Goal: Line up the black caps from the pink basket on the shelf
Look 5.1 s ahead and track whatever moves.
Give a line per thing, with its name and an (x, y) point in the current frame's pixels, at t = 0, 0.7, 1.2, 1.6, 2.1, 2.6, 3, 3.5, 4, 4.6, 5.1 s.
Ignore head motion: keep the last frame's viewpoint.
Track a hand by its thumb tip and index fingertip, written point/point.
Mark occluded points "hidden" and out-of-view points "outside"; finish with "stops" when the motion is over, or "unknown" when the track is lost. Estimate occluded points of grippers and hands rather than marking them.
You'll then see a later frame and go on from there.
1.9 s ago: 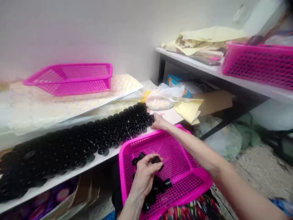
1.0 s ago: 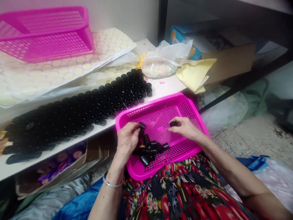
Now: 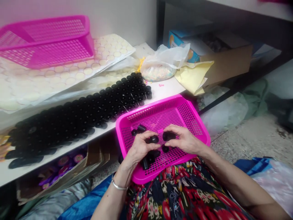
black plastic cap: (168, 136) (165, 137) (159, 133) (158, 114) (149, 79) hidden hidden hidden hidden hidden hidden
black plastic cap: (153, 139) (155, 139) (154, 132) hidden hidden hidden hidden hidden hidden hidden hidden
black plastic cap: (141, 129) (141, 129) (141, 129) (141, 129) (141, 129) (141, 129) (141, 129) (142, 126) (143, 123) (142, 125) (146, 126)
black plastic cap: hidden hidden hidden hidden hidden hidden hidden (162, 142) (156, 129) (152, 129) (152, 128)
left hand: (161, 146)/(159, 136) (161, 145)/(162, 138) (156, 136)/(155, 129) (152, 130)/(149, 120) (151, 133)/(151, 133) (152, 134)/(152, 134) (146, 135)/(149, 134) (137, 133)/(142, 129) (145, 126)/(144, 116) (143, 127)/(141, 123) (149, 130)/(144, 121)
right hand: (166, 144)/(162, 134) (163, 142)/(158, 139) (158, 138)/(156, 136) (157, 117)/(154, 112) (148, 83)/(147, 82) unknown

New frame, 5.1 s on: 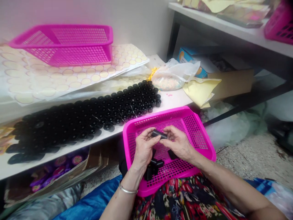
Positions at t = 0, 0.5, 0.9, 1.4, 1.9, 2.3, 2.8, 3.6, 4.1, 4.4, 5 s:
black plastic cap: (156, 133) (158, 133) (158, 132) (168, 98) (160, 92) (161, 94) stops
black plastic cap: hidden hidden hidden (172, 154) (172, 154) (172, 153) (171, 145) (170, 144) (168, 144) (173, 140) (179, 148)
black plastic cap: hidden hidden hidden hidden hidden hidden hidden (159, 150) (153, 141) (154, 142) (163, 151)
left hand: (161, 138)/(155, 129) (155, 129)/(157, 130) (155, 130)/(157, 129) (150, 138)/(147, 134) (130, 146)/(129, 143) (143, 148)/(146, 147) (134, 139)/(138, 137) (164, 157)/(161, 148) (152, 140)/(158, 142) (155, 142)/(156, 141) (162, 166)/(162, 163)
right hand: (161, 142)/(162, 135) (161, 141)/(163, 128) (160, 138)/(156, 131) (167, 100)/(166, 98) (163, 95)/(161, 93) (176, 153)/(175, 149) (171, 152)/(170, 145) (169, 151)/(165, 144) (168, 152)/(165, 140) (172, 147)/(169, 139) (179, 154)/(176, 150)

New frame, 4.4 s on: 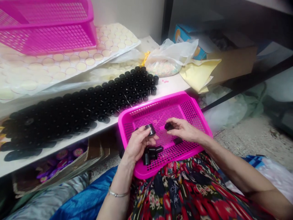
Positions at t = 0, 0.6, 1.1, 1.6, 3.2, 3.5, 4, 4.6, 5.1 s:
black plastic cap: (169, 126) (176, 134) (173, 135) (171, 135) hidden hidden hidden hidden hidden
black plastic cap: (150, 130) (160, 138) (160, 138) (160, 138) (160, 138) (160, 137) (169, 130) (172, 128) (181, 123)
left hand: (151, 130)/(153, 129) (161, 152)/(160, 149) (167, 144)/(164, 138) (168, 142)/(166, 136) (143, 135)/(143, 131) (138, 129)/(142, 128) (148, 135)/(151, 134) (172, 142)/(164, 128) (166, 139)/(170, 134)
right hand: (169, 133)/(166, 126) (176, 140)/(173, 136) (171, 142)/(166, 134) (169, 141)/(164, 135) unknown

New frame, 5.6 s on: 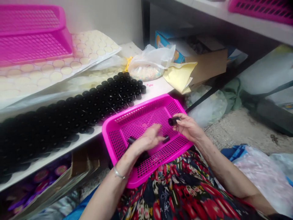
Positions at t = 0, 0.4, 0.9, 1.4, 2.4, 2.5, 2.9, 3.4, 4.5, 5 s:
black plastic cap: (173, 122) (167, 128) (165, 131) (165, 135) (153, 131) (152, 131) (151, 87) hidden (143, 93) (143, 93)
black plastic cap: hidden hidden hidden hidden hidden hidden hidden hidden (142, 152) (157, 137)
left hand: (161, 139)/(162, 135) (149, 153)/(149, 144) (151, 147)/(151, 150) (162, 146)/(159, 141) (157, 136)/(156, 126) (155, 133)/(151, 121) (139, 134)/(138, 128) (126, 150)/(132, 149) (127, 147)/(131, 146) (139, 144)/(139, 138)
right hand: (177, 123)/(175, 118) (169, 130)/(168, 124) (167, 133)/(166, 127) (169, 135)/(166, 128) (156, 139)/(150, 133) (156, 137)/(147, 131) (152, 93)/(150, 89) unknown

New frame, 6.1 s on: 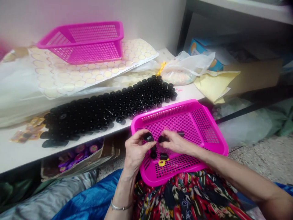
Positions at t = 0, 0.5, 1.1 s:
black plastic cap: (162, 139) (166, 134) (166, 138)
left hand: (156, 143)/(149, 131) (152, 136)/(150, 131) (156, 137)/(151, 131)
right hand: (161, 145)/(161, 142) (165, 141)/(161, 133) (164, 144)/(161, 138)

